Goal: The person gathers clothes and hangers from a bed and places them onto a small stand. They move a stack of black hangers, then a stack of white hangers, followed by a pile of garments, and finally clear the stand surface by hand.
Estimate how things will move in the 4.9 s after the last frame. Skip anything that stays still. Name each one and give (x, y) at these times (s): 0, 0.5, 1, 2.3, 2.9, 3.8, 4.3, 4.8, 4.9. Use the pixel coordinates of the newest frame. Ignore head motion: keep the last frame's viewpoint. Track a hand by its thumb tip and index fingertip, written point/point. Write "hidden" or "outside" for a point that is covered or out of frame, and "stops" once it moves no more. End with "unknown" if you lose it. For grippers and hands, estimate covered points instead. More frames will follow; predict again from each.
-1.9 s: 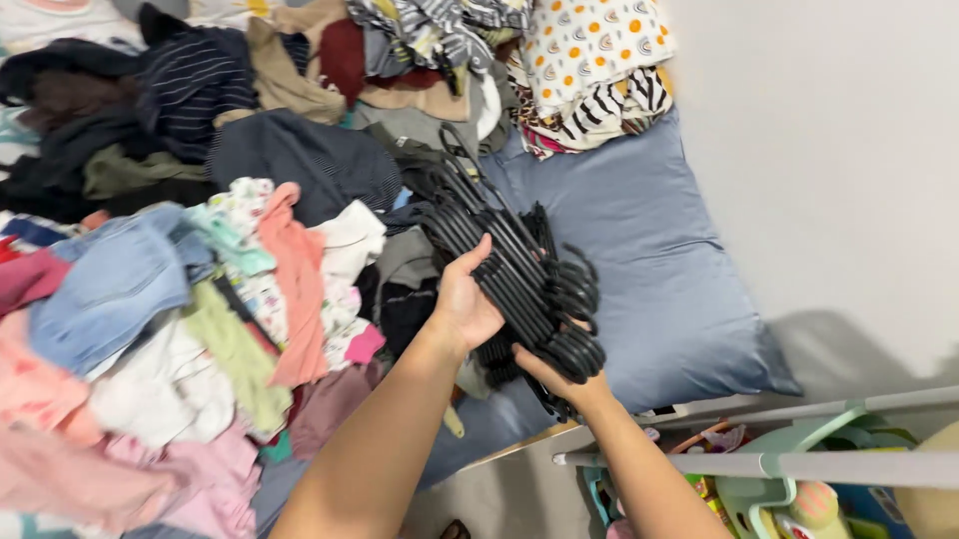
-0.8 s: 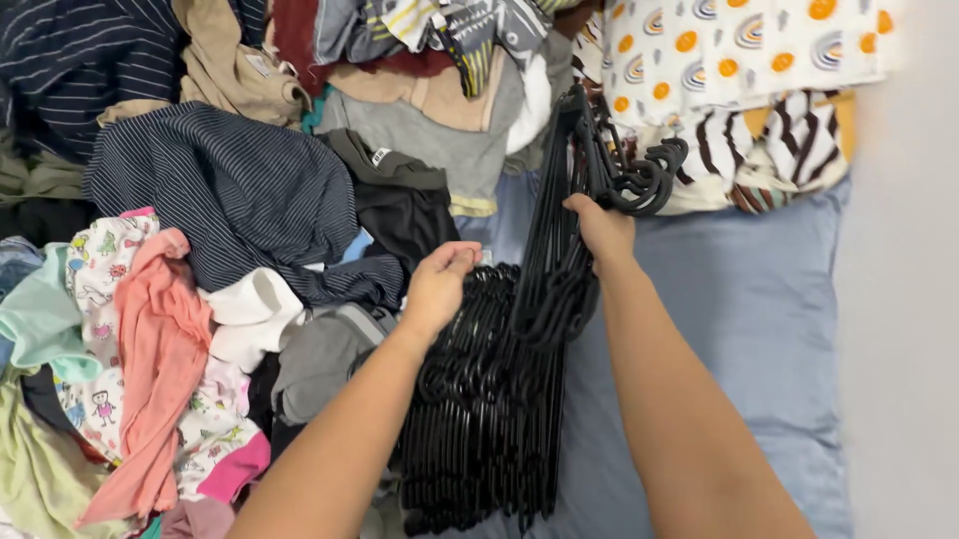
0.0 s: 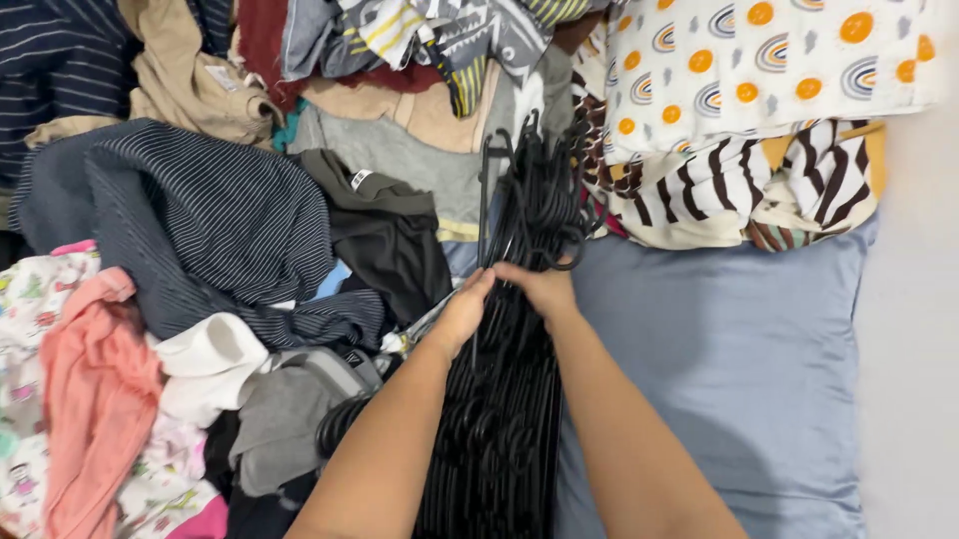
bunch of black hangers: (532, 217) (546, 200) (541, 203) hidden hidden hidden hidden hidden hidden
left hand: (493, 266)/(481, 264) (534, 215)/(516, 216) (504, 271)/(493, 253) unknown
right hand: (505, 258)/(546, 237) (527, 249)/(536, 256) (548, 266)/(572, 260) outside outside outside outside outside outside

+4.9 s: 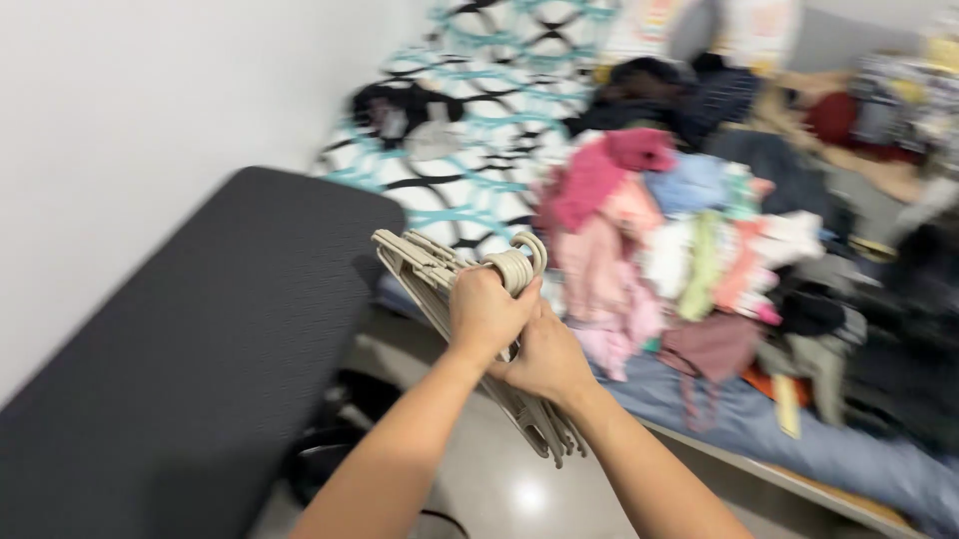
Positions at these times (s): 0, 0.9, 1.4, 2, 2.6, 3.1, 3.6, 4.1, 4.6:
bunch of beige hangers: (482, 322) outside outside outside stops
pile of pink and pastel clothes: (667, 240) (667, 240) (667, 240) (667, 240) (667, 240) (667, 240) (636, 245) (606, 240) (596, 224)
left hand: (544, 285)/(522, 279) outside outside (888, 311)/(879, 309) (693, 447)/(686, 429) (687, 325)/(630, 287) (585, 160)/(545, 180) (569, 182)/(568, 195) (559, 157)/(549, 152)
right hand: (490, 363)/(512, 292) outside outside outside (783, 383)/(766, 352) (797, 270)/(788, 248) (746, 201)/(751, 219) (680, 204)/(687, 210) (663, 171)/(660, 184)

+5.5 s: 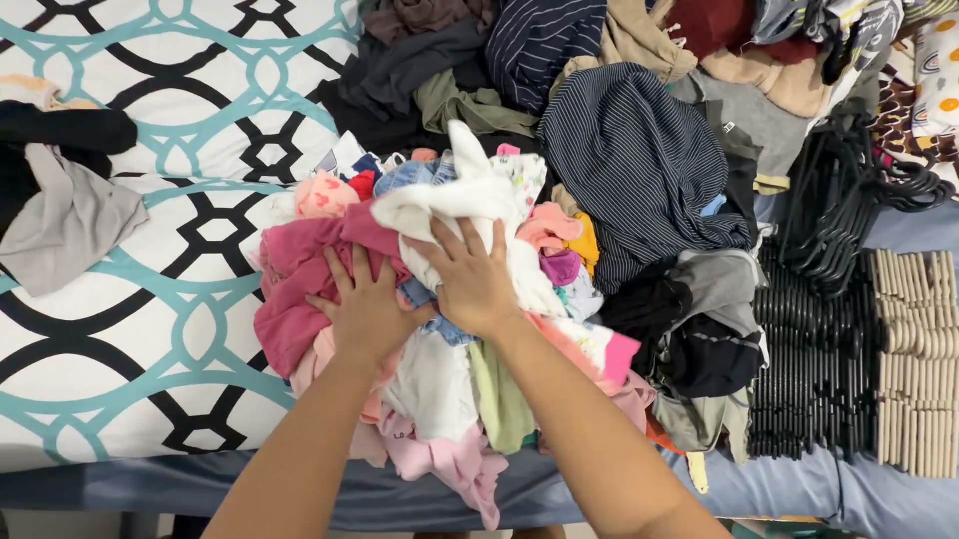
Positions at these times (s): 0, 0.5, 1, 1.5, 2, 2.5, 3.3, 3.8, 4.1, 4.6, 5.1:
pile of pink and pastel clothes: (442, 307) (406, 336) (183, 292) stops
bundle of black and grey garments: (60, 183) (60, 183) (60, 183) (40, 215) (45, 236) outside outside outside outside outside outside
left hand: (440, 313)/(382, 243) (289, 340)/(269, 303) outside outside (41, 279)/outside outside outside unknown
right hand: (440, 281)/(404, 231) (441, 291)/(400, 246) (149, 260)/(143, 201) (135, 209)/(113, 127) (94, 265)/(62, 220) outside outside outside outside unknown

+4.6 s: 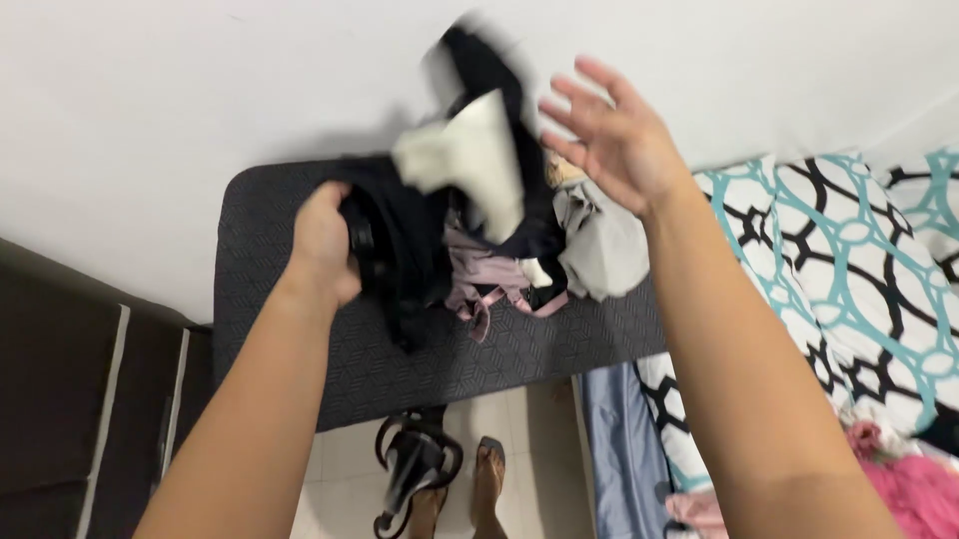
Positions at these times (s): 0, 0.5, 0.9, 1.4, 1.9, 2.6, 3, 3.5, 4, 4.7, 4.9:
bundle of black and grey garments: (479, 225) (477, 254) (500, 217) (511, 204) (445, 231) (458, 238) (487, 348) stops
dark grey ironing board stand: (442, 292) (442, 292) (442, 292) (442, 292) (442, 292) (442, 292) (493, 264) (508, 277) (519, 352) (515, 367) (502, 380)
left hand: (350, 184)/(389, 190) (367, 186)/(363, 175) (334, 196)/(343, 151) (447, 149)/(442, 140) (224, 47)/(283, 63) (447, 212)/(434, 132) (283, 372)/(227, 335) (249, 384)/(211, 334) (240, 508)/(245, 451) (337, 281)/(344, 244) (381, 261)/(404, 225)
right hand: (592, 123)/(590, 82) (638, 169)/(630, 173) (688, 83)/(670, 66) (689, 32)/(663, 28) (506, 283)/(510, 242) (567, 223)/(580, 190) (626, 349)/(621, 347) (600, 420)/(593, 414) (635, 490)/(628, 488) (585, 489)/(591, 481) (586, 509)/(584, 501)

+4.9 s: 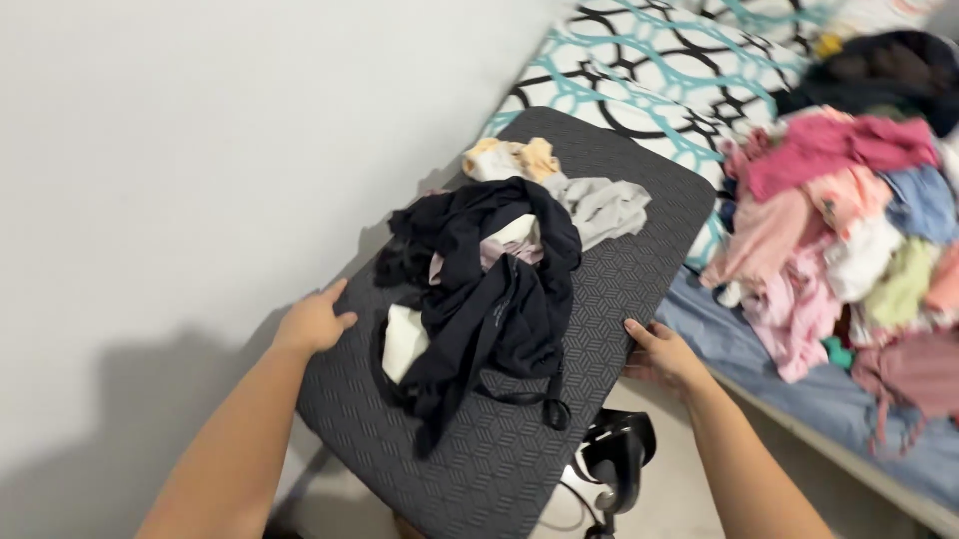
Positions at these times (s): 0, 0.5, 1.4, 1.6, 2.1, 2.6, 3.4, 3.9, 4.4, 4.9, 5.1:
bundle of black and grey garments: (491, 284) (491, 284) (491, 284) (546, 306) (590, 304) (619, 278) (656, 122) (710, 127) stops
dark grey ironing board stand: (506, 322) (506, 333) (595, 390) (595, 390) (595, 390) (595, 390) (595, 390) (595, 390) (595, 390) (614, 377) (620, 388)
left hand: (351, 319)/(340, 279) (391, 295)/(396, 251) (480, 209)/(496, 201) (516, 261)/(575, 208) (599, 252)/(661, 227) (601, 225)/(708, 222) (628, 74)/(700, 49) (641, 196)/(678, 190) (691, 306)/(745, 314) (701, 195)/(735, 176) (718, 202)/(754, 186)
right hand: (631, 321)/(626, 323) (644, 343)/(638, 358) (637, 386)/(671, 392) (600, 435)/(632, 441) (543, 360)/(625, 412) (539, 306)/(624, 359) (655, 95)/(694, 79) (647, 206)/(692, 209) (685, 308)/(732, 339) outside (515, 536)/outside

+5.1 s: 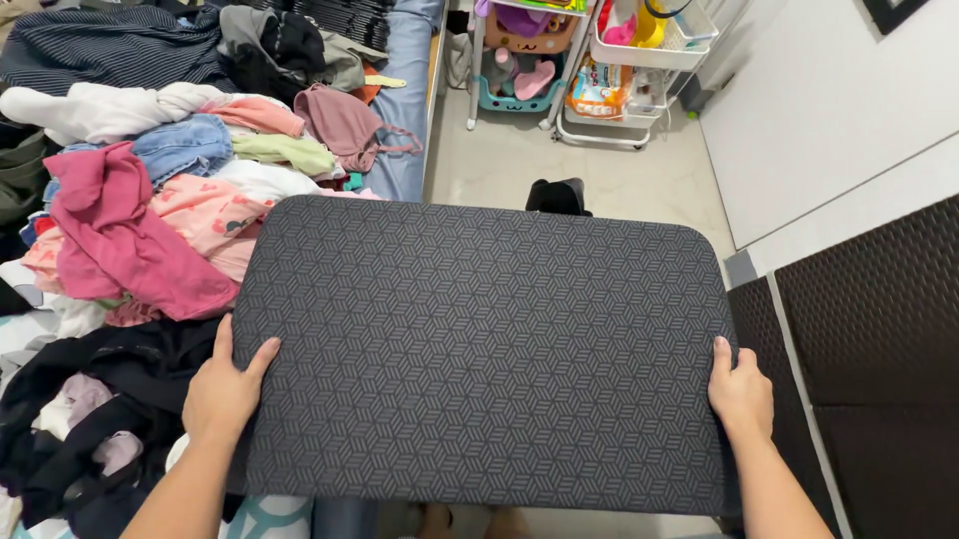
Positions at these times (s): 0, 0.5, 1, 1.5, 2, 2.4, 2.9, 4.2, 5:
dark grey ironing board stand: (487, 347) (491, 373) (490, 364) (488, 343) (492, 346) (492, 331) (486, 316) (488, 314) (494, 324)
left hand: (276, 344)/(222, 317) (305, 316)/(236, 272) (305, 312)/(241, 266) (262, 313)/(237, 324) (256, 331)/(231, 342) (246, 327)/(227, 323) (229, 349)/(217, 346) (236, 349)/(211, 351) (244, 376)/(218, 350)
right hand: (723, 344)/(738, 360) (562, 210)/(578, 190) (519, 200)/(533, 164) (708, 334)/(742, 347) (718, 330)/(743, 350) (717, 327)/(727, 335) (732, 347)/(737, 362) (734, 352)/(746, 365) (730, 359)/(741, 374)

